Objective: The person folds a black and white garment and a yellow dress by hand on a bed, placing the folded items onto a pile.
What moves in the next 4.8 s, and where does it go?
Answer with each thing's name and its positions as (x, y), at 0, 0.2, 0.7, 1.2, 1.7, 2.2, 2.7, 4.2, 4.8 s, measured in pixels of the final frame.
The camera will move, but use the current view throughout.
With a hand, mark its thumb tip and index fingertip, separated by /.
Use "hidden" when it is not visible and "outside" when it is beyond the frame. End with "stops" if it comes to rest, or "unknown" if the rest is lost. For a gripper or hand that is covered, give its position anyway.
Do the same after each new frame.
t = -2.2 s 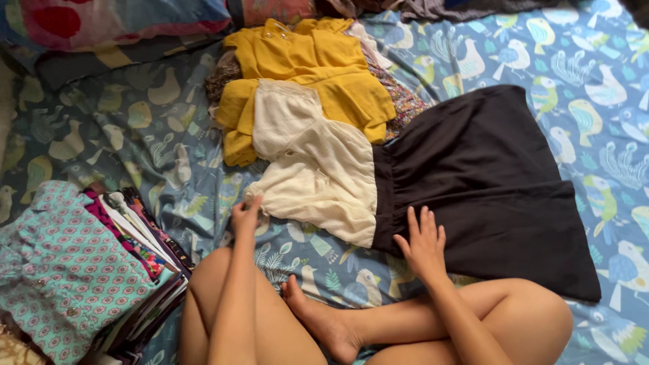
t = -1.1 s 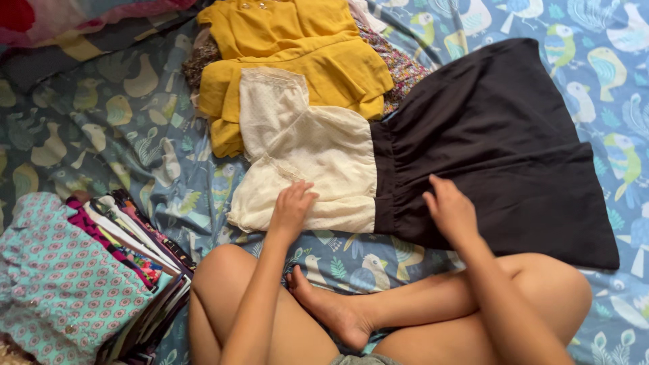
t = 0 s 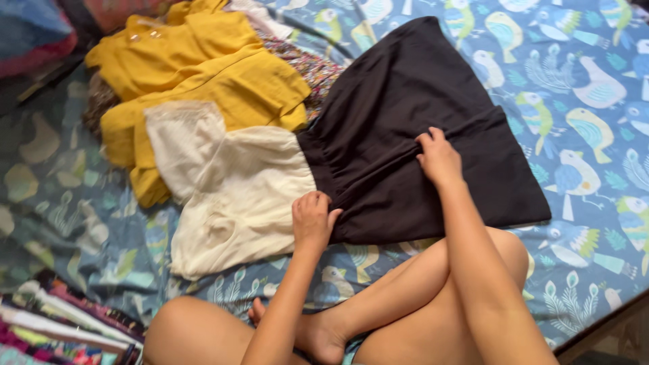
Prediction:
black and white dress: (355, 172) (357, 172) (357, 167) (351, 171) (351, 171) (342, 156) (334, 163) (325, 165) (327, 163)
left hand: (342, 211)/(329, 199) (340, 210)/(330, 201) (342, 196)/(329, 175) (364, 211)/(356, 181) (345, 236)/(333, 204) (184, 243)/(179, 248) (184, 249)/(179, 252) (181, 256)/(176, 257) (189, 255)/(177, 257)
right hand: (419, 156)/(419, 139) (457, 145)/(459, 121) (466, 126)/(484, 90) (399, 138)/(419, 115) (376, 168)/(389, 142) (330, 206)/(330, 178) (277, 210)/(271, 192) (226, 177)/(230, 169) (198, 197)/(193, 190)

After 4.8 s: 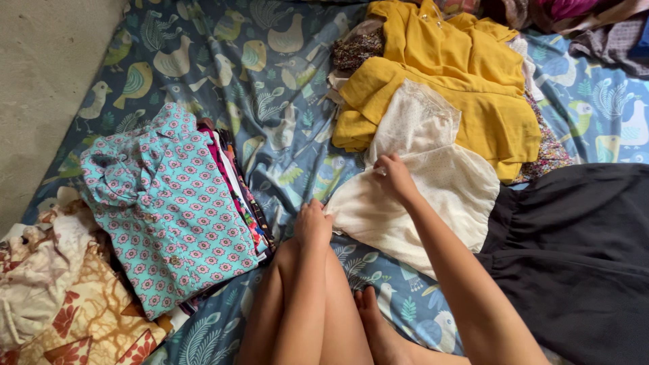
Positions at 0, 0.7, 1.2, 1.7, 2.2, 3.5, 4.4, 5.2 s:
black and white dress: (517, 241) (521, 247) (521, 251) (524, 250) (524, 250) (518, 245) (506, 270) (503, 268)
left hand: (332, 214)/(320, 207) (320, 214)/(319, 211) (341, 229)/(337, 204) (359, 251)/(343, 214) (360, 233)/(344, 216) (407, 106)/(409, 96) (479, 255)/(483, 221) (472, 241)/(475, 213)
right hand: (372, 174)/(373, 165) (390, 245)/(394, 243) (392, 255)/(400, 245) (367, 252)/(374, 227) (393, 279)/(400, 253) (560, 192)/(561, 180) (575, 275)/(574, 269) (648, 311)/(639, 314)

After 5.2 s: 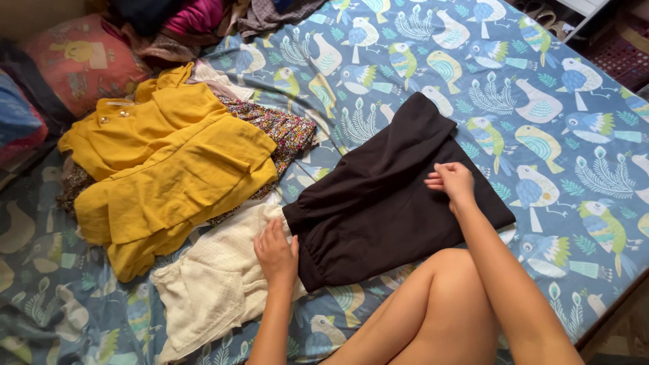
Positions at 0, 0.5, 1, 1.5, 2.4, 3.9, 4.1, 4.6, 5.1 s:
left hand: (297, 238)/(277, 219) (292, 233)/(286, 223) (308, 269)/(304, 259) (306, 274)/(304, 262) (346, 239)/(332, 212) (352, 265)/(341, 239) (354, 274)/(343, 246) (348, 280)/(337, 251) (162, 278)/(160, 277)
right hand: (437, 164)/(438, 168) (429, 156)/(436, 160) (470, 179)/(470, 179) (507, 214)/(510, 216) (343, 212)/(336, 188) (426, 174)/(440, 147) (348, 216)/(347, 195) (349, 210)/(351, 185) (306, 245)/(300, 220)

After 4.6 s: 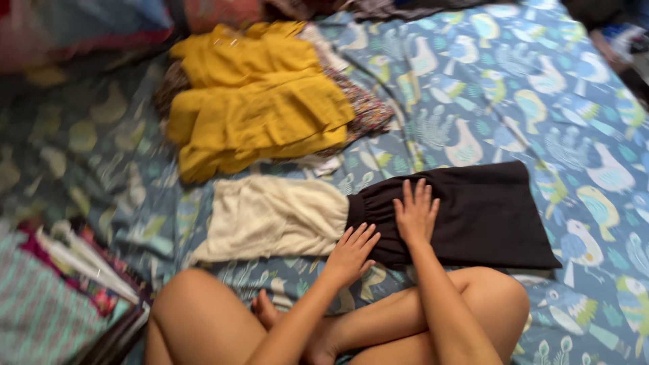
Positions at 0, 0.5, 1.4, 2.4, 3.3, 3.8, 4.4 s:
black and white dress: (383, 221) (380, 219) (376, 211) (372, 217) (370, 221) (370, 215) (381, 215)
left hand: (375, 259)/(376, 230) (212, 192)/(209, 192) (202, 213)/(190, 211) (201, 219)/(195, 219) (212, 217)/(205, 210) (218, 174)/(208, 172) (216, 163)/(217, 168)
right hand: (395, 202)/(407, 180) (350, 214)/(355, 189) (355, 208)/(355, 186) (355, 215)/(357, 193) (214, 230)/(211, 215) (224, 209)/(227, 206) (271, 190)/(270, 191)

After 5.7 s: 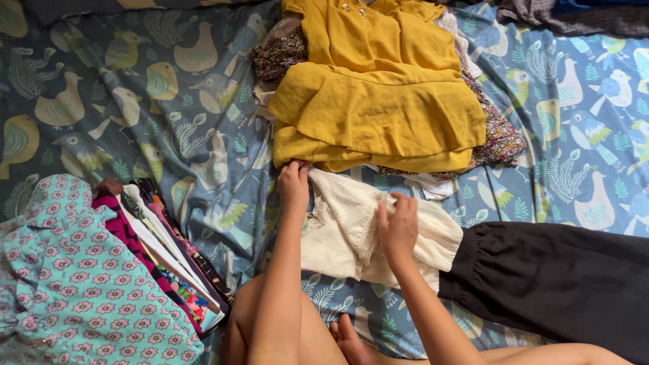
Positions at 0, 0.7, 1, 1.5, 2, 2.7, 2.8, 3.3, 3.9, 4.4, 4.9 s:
black and white dress: (479, 268) (478, 271) (473, 264) (473, 264) (473, 264) (446, 253) (442, 252) (438, 252) (443, 268) (431, 265) (372, 240)
left hand: (306, 165)/(303, 163) (302, 170)/(299, 168) (385, 234)/(376, 205) (376, 240)/(363, 205) (438, 260)/(436, 226) (479, 296)/(484, 264) (479, 296)/(483, 264) (476, 297)/(481, 265) (432, 258)/(437, 250) (463, 277)/(452, 245) (303, 235)/(293, 213)
right hand: (379, 207)/(389, 201) (349, 254)/(361, 225) (350, 260)/(359, 229) (431, 321)/(422, 297) (510, 314)/(514, 299) (612, 297)/(640, 301) (603, 299)/(639, 309) (596, 293)/(617, 301) (474, 335)/(479, 296) (567, 302)/(567, 298) (514, 281)/(510, 278)

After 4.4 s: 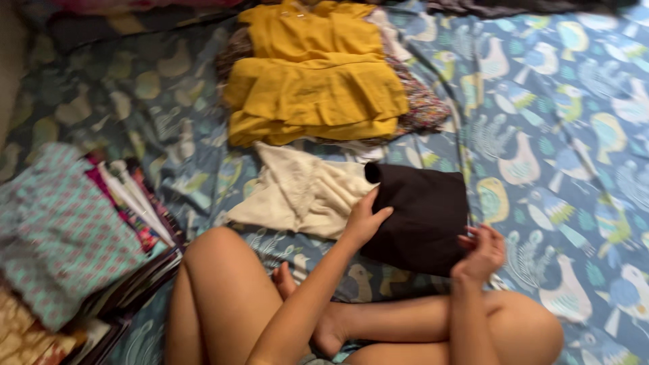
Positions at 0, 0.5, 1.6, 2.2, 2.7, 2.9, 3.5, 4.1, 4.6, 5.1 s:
black and white dress: (370, 208) (333, 201) (340, 193) stops
left hand: (388, 209)/(381, 185) (269, 194)/(262, 178) (305, 182)/(295, 159) (306, 179)/(302, 158) (309, 180)/(304, 159) (310, 180)/(306, 159) (379, 206)/(377, 179) (308, 180)/(300, 159) stops
right hand: (485, 229)/(485, 225) (450, 222)/(447, 220) (336, 209)/(340, 186) (343, 170)/(349, 149) (390, 200)/(406, 181) (390, 205)/(407, 186) (387, 206)/(402, 186) (362, 199)/(374, 182) (345, 176)/(355, 154) (383, 201)/(396, 181)

